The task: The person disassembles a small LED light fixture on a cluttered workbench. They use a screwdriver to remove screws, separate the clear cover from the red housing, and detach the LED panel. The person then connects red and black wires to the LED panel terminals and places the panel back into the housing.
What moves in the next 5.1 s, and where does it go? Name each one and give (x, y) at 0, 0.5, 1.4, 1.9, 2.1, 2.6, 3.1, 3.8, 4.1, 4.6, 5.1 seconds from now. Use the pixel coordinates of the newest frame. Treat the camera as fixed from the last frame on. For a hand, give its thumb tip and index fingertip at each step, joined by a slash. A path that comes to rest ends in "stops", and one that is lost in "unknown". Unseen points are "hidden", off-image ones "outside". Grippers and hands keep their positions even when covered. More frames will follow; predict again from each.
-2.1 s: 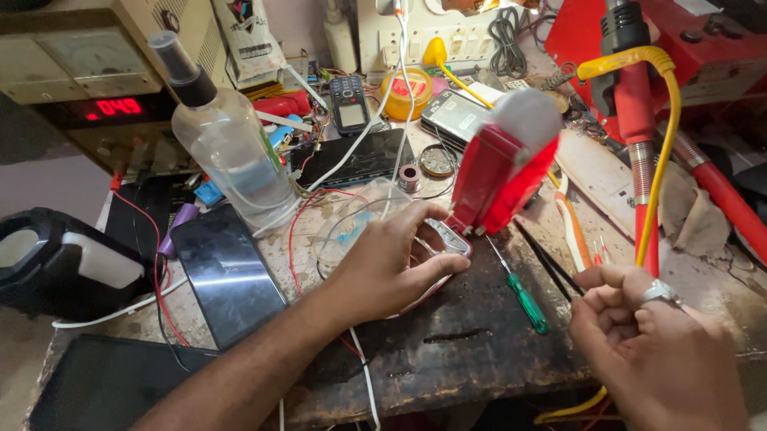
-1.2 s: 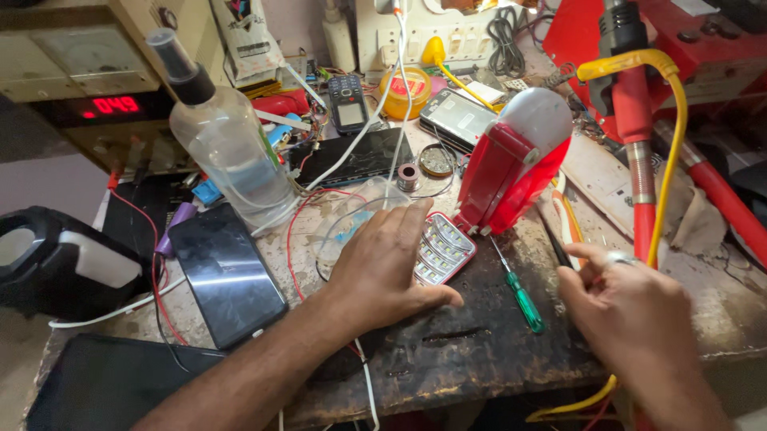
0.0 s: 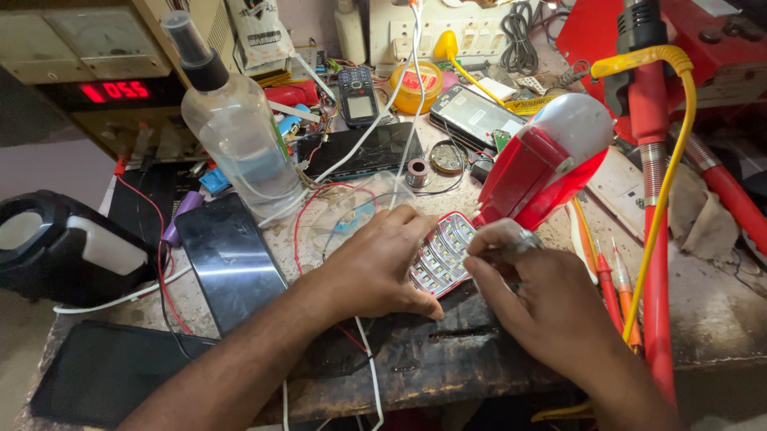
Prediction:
red and white folding LED lamp: (518, 192) (517, 194) (537, 202) (536, 200) (538, 200) (531, 198) (530, 197) (531, 196) (531, 196) (528, 193) (523, 190)
black metal tweezers: (506, 253) (511, 278) (587, 265) (569, 253) (561, 229) (560, 282) (603, 274) (564, 252) (566, 245) (565, 242) (561, 240)
left hand: (437, 322)/(435, 216) (433, 320)/(436, 216) (441, 330)/(447, 226) (441, 328)/(444, 226) (441, 327)/(445, 228) (440, 321)/(448, 228) (437, 312)/(436, 232) (473, 323)/(441, 221) (472, 305)/(448, 220) (474, 299)/(452, 211) (475, 298)/(467, 211)
right hand: (473, 264)/(478, 254) (481, 287)/(481, 273) (552, 271)/(558, 259) (531, 259)/(537, 251) (522, 251)/(530, 238) (523, 283)/(533, 274) (549, 266)/(563, 256) (524, 252)/(539, 242) (537, 242)/(550, 237) (541, 241)/(545, 240) (540, 240)/(541, 238)

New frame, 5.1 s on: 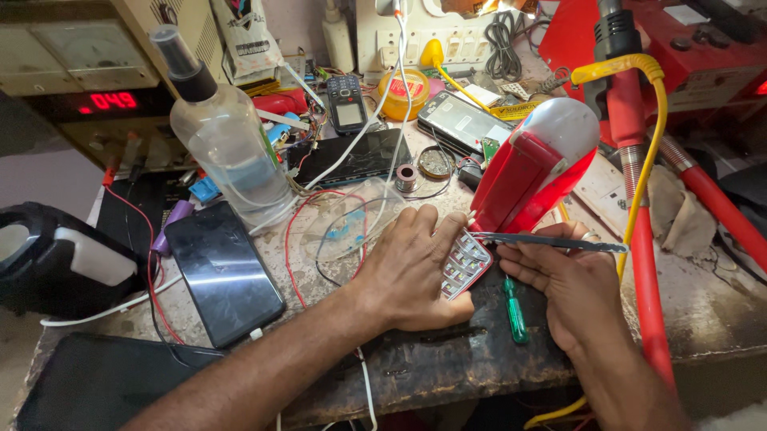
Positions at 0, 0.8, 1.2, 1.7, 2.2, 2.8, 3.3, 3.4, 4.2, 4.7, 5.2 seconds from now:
black metal tweezers: (549, 242) (555, 268) (550, 264) (553, 248) (561, 246) (558, 246) (553, 239) (550, 239) (556, 257) (603, 245) (577, 265)
right hand: (529, 242)/(530, 240) (521, 260)/(536, 253) (516, 257)/(529, 248) (529, 244)/(532, 241) (531, 243)/(540, 240) (528, 244)/(545, 227) (534, 239)/(517, 234) (532, 241)/(516, 235) (524, 245)/(533, 239) (553, 245)/(556, 234) (546, 264)/(557, 248)

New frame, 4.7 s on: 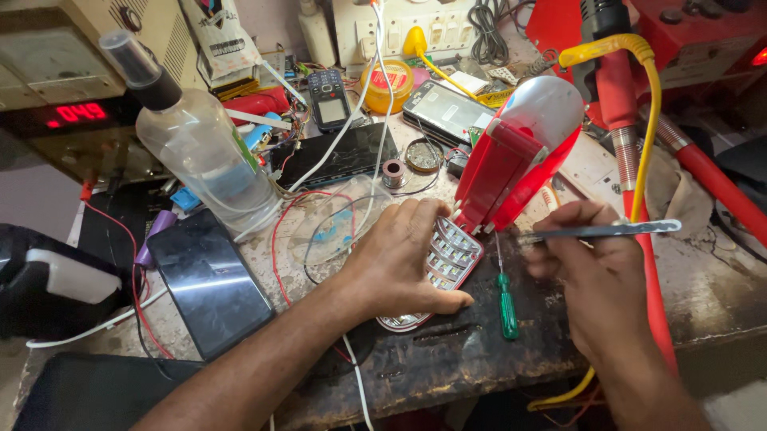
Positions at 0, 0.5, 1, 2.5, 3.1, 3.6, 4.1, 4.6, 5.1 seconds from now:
red and white folding LED lamp: (496, 183) (490, 185) (487, 185) (543, 200) (548, 205) (549, 206) (549, 207) (543, 201) (548, 209)
black metal tweezers: (599, 231) (573, 253) (552, 236) (447, 175) (458, 212) (447, 193) (418, 144) (403, 151) (426, 154)
left hand: (464, 304)/(445, 208) (462, 305)/(441, 213) (460, 296)/(436, 213) (419, 298)/(395, 223) (422, 291)/(403, 218) (419, 292)/(404, 218) (421, 286)/(394, 211) (423, 286)/(400, 212) (426, 284)/(394, 205)
right hand: (548, 234)/(551, 222) (542, 253)/(552, 236) (560, 237)/(574, 205) (447, 200)/(437, 177) (441, 211)/(437, 203) (440, 206)/(426, 194) (419, 169)/(406, 155) (410, 177)/(397, 174) (425, 179)/(415, 172)

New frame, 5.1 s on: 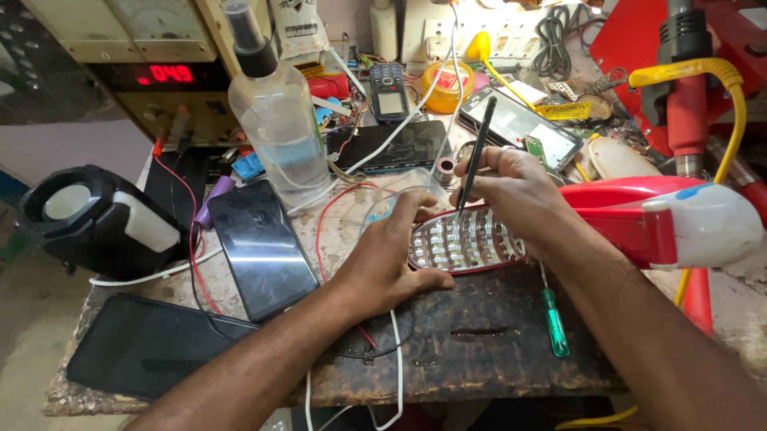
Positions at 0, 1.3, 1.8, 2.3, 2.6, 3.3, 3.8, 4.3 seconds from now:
red and white folding LED lamp: (593, 225) (607, 229) (602, 230) (599, 240) (595, 242) (587, 232) stops
black metal tweezers: (476, 156) (511, 110) (452, 173) (452, 191) stops
left hand: (456, 284)/(435, 202) (451, 280)/(442, 208) (452, 278)/(442, 203) (451, 280)/(442, 208) (449, 279)/(444, 210) (452, 279)/(429, 204) (451, 279)/(443, 204) (453, 284)/(446, 216)
right hand: (466, 182)/(456, 173) (513, 138)/(511, 120) (478, 208)/(473, 184) (476, 229)/(488, 213) (440, 242)/(470, 204) (425, 235)/(447, 211) (451, 205)/(463, 195) (432, 229)/(454, 209)

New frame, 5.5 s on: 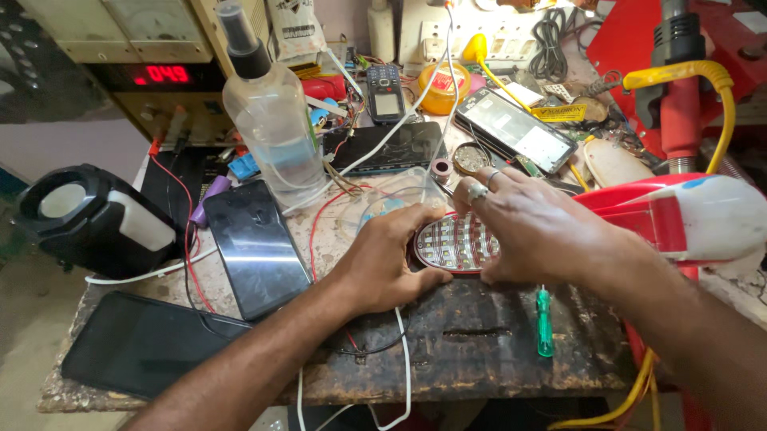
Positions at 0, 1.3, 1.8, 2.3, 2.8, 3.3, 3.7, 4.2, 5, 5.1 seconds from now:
red and white folding LED lamp: (593, 223) (596, 211) (593, 217) (592, 218) (593, 236) (568, 239) (561, 237) (558, 234) (567, 236) (567, 236)
green-handled screwdriver: (543, 314) (543, 314) (561, 325) (746, 211) (557, 136) (556, 158) (554, 156) (556, 171) (529, 164) (529, 164)
left hand: (444, 278)/(444, 217) (476, 275)/(451, 207) (474, 280)/(449, 219) (473, 282)/(449, 217) (469, 286)/(449, 224) (444, 271)/(438, 199) (436, 264)/(431, 196) (437, 264)/(429, 196) (441, 265)/(437, 199) (444, 265)/(439, 194)
right hand: (478, 269)/(451, 184) (488, 275)/(459, 189) (581, 346)/(557, 325) (746, 183)/(731, 168) (546, 142)/(546, 128) (538, 183)/(537, 175) (537, 177)/(543, 171) (544, 195)/(533, 182) (515, 214)/(516, 207) (515, 215)/(519, 209)

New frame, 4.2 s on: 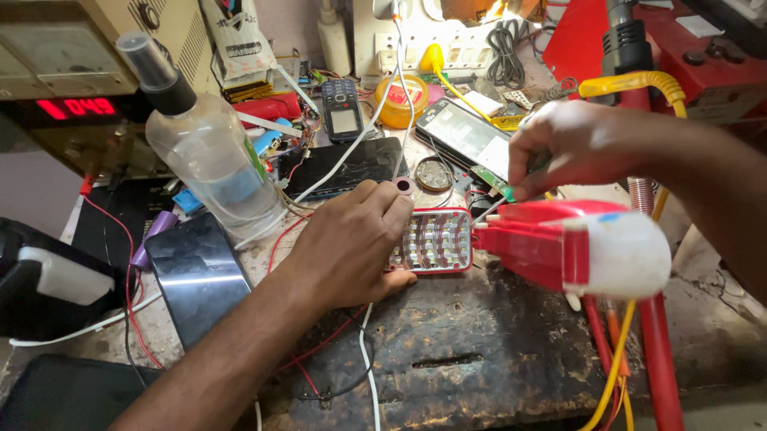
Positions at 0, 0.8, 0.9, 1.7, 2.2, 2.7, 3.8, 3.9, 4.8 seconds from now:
red and white folding LED lamp: (527, 243) (536, 245) (535, 244) (537, 243) (539, 242) (529, 236) (525, 230) (523, 228) (517, 220)
green-handled screwdriver: (515, 188) (492, 183) (493, 183) (487, 185) (486, 189) (507, 142) (487, 262) (493, 269) (480, 254)
right hand: (511, 202)/(500, 189) (484, 223)/(485, 215) (484, 224)/(488, 217) (487, 229)/(487, 215) (486, 232)/(492, 223) (491, 183)/(487, 164) (499, 282)/(507, 274) (506, 285)/(516, 284) (487, 270)/(509, 299)

